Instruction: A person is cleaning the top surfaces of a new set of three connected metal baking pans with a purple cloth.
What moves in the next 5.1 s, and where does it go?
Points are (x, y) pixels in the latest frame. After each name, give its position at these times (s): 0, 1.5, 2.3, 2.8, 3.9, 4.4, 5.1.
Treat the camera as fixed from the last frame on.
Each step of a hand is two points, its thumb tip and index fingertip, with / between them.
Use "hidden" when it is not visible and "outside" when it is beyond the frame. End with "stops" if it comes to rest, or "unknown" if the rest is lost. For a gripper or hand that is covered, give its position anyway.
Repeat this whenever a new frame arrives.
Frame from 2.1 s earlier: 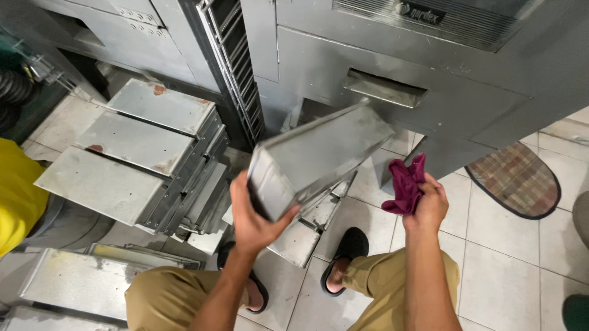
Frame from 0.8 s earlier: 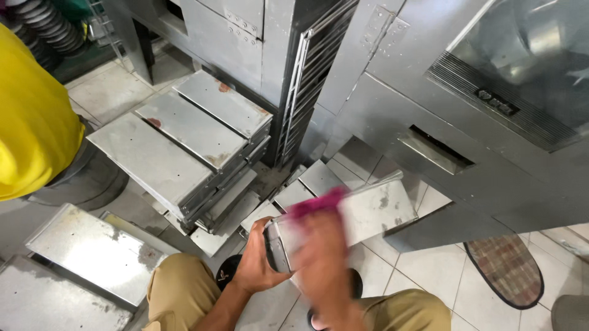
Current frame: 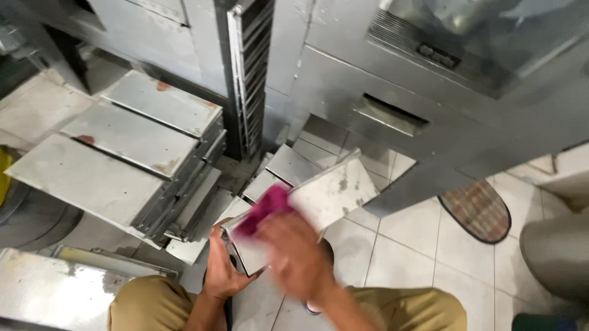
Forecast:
purple cloth: (264, 211) (333, 170) (343, 167) (255, 216) (360, 193) (393, 184) (408, 185)
three connected metal baking pans: (302, 210) (288, 215) (292, 216) (302, 205) (294, 207) (293, 206) (315, 180)
left hand: (263, 270)/(236, 226) (260, 268)/(222, 229) (269, 270)/(233, 226) (264, 273)/(232, 225) (323, 233)/(298, 186) (316, 232)/(294, 177) (293, 228)/(245, 190)
right hand: (275, 255)/(264, 230) (333, 208)/(316, 207) (343, 202)/(328, 187) (271, 252)/(254, 238) (372, 186)/(362, 178) (412, 191)/(410, 192) (427, 192)/(424, 195)

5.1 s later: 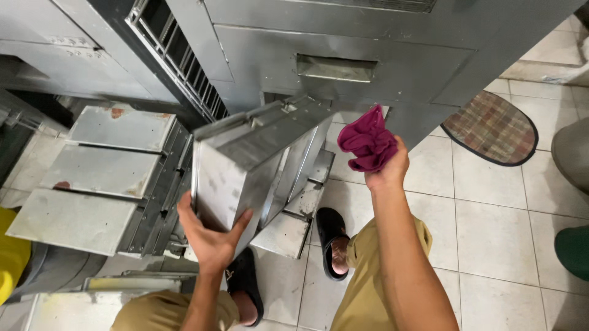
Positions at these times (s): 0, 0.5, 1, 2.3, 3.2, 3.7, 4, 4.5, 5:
purple cloth: (367, 141) (368, 141) (328, 179) (271, 176) (228, 205) (246, 179) (198, 248) (196, 252) (187, 244)
three connected metal baking pans: (262, 165) (257, 181) (255, 204) (261, 203) (273, 197) stops
left hand: (251, 219)/(191, 196) (237, 253)/(187, 230) (227, 273)/(194, 254) (236, 261)/(207, 235) (239, 256)/(213, 237) (239, 255)/(216, 241) (236, 262)/(227, 247) (235, 256)/(222, 243) (238, 258)/(227, 240)
right hand: (390, 141)/(385, 146) (393, 142)/(388, 144) (335, 151)/(334, 154) (273, 187)/(262, 178) (243, 223)/(239, 227) (260, 199)/(253, 200) (220, 249)/(220, 247) (224, 247)/(215, 249) (208, 259)/(198, 252)

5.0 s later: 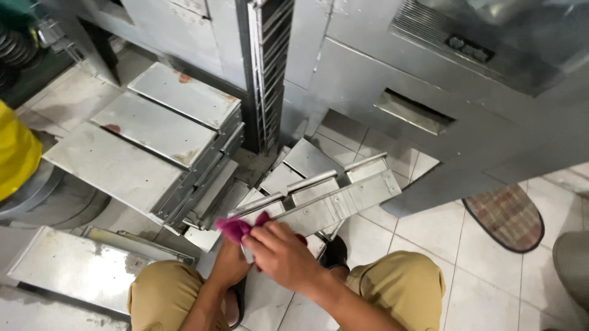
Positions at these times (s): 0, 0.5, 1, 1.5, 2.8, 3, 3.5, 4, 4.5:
purple cloth: (239, 227) (273, 215) (324, 189) (329, 184) (396, 181) (400, 192) hidden hidden hidden
three connected metal baking pans: (315, 204) (314, 206) (314, 210) (314, 210) (311, 209) (316, 214) (327, 237) (323, 233) (355, 272)
left hand: (261, 256)/(256, 234) (262, 254)/(250, 232) (265, 255)/(243, 238) (264, 254)/(245, 234) (264, 259)/(241, 226) (264, 258)/(244, 228) (262, 269)/(246, 231) (228, 277)/(232, 251) (185, 302)/(209, 258)
right hand: (254, 248)/(248, 238) (278, 235)/(270, 233) (335, 200)/(328, 180) (329, 194)/(318, 197) (412, 181)/(408, 172) (408, 181)/(402, 183) (400, 205)/(384, 216) (412, 224)/(398, 231) (493, 301)/(469, 294)

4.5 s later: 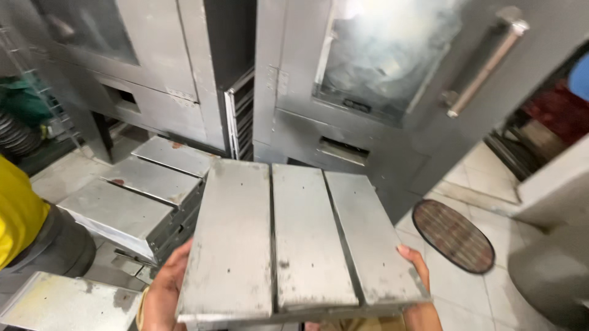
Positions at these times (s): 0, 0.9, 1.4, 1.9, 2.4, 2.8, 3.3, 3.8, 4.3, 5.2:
three connected metal baking pans: (304, 239) hidden hidden outside hidden hidden hidden hidden hidden outside

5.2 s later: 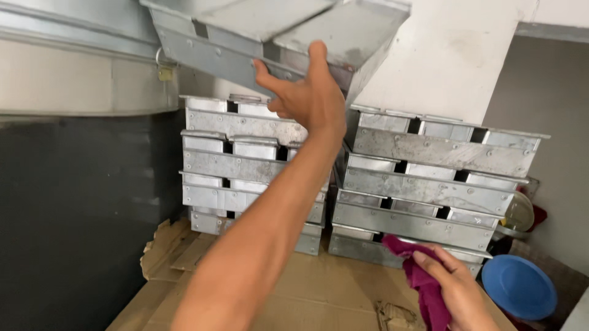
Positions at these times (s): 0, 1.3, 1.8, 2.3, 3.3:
purple cloth: (423, 280) (417, 142) (270, 123) (404, 144) (362, 147)
three connected metal baking pans: (276, 37) (294, 87) (281, 67) (300, 76) (268, 81)
left hand: (317, 52)/(257, 67) (126, 44)/(193, 72) (224, 89)/(188, 58) (182, 78)/(167, 61) (209, 115)/(198, 85)
right hand: (419, 260)/(412, 256) (388, 123)/(427, 75) (279, 122)/(271, 60) (388, 107)/(419, 103) (346, 123)/(354, 102)

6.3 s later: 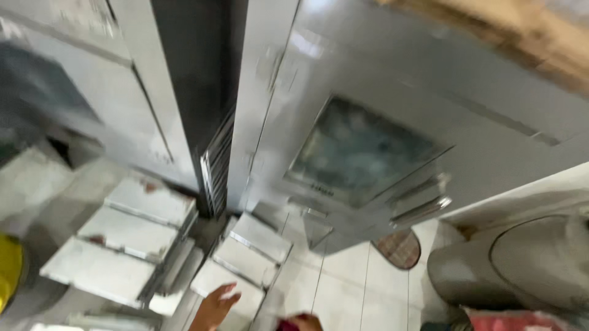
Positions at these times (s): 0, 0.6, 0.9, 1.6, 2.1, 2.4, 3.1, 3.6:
purple cloth: (287, 325) outside outside outside (285, 267) (289, 279) (290, 312) outside
three connected metal baking pans: (244, 264) (262, 289) (246, 283) (240, 298) (242, 291) (243, 297) (242, 300) (241, 305)
left hand: (242, 293)/(239, 287) (239, 330)/outside outside outside outside outside (212, 323)/(198, 315) (206, 323)/(192, 317)
right hand: (285, 321)/(287, 323) (288, 319)/(298, 320) outside outside (287, 259)/(286, 256) (290, 273)/(288, 273) (296, 308)/(297, 304) (292, 323)/(294, 321)

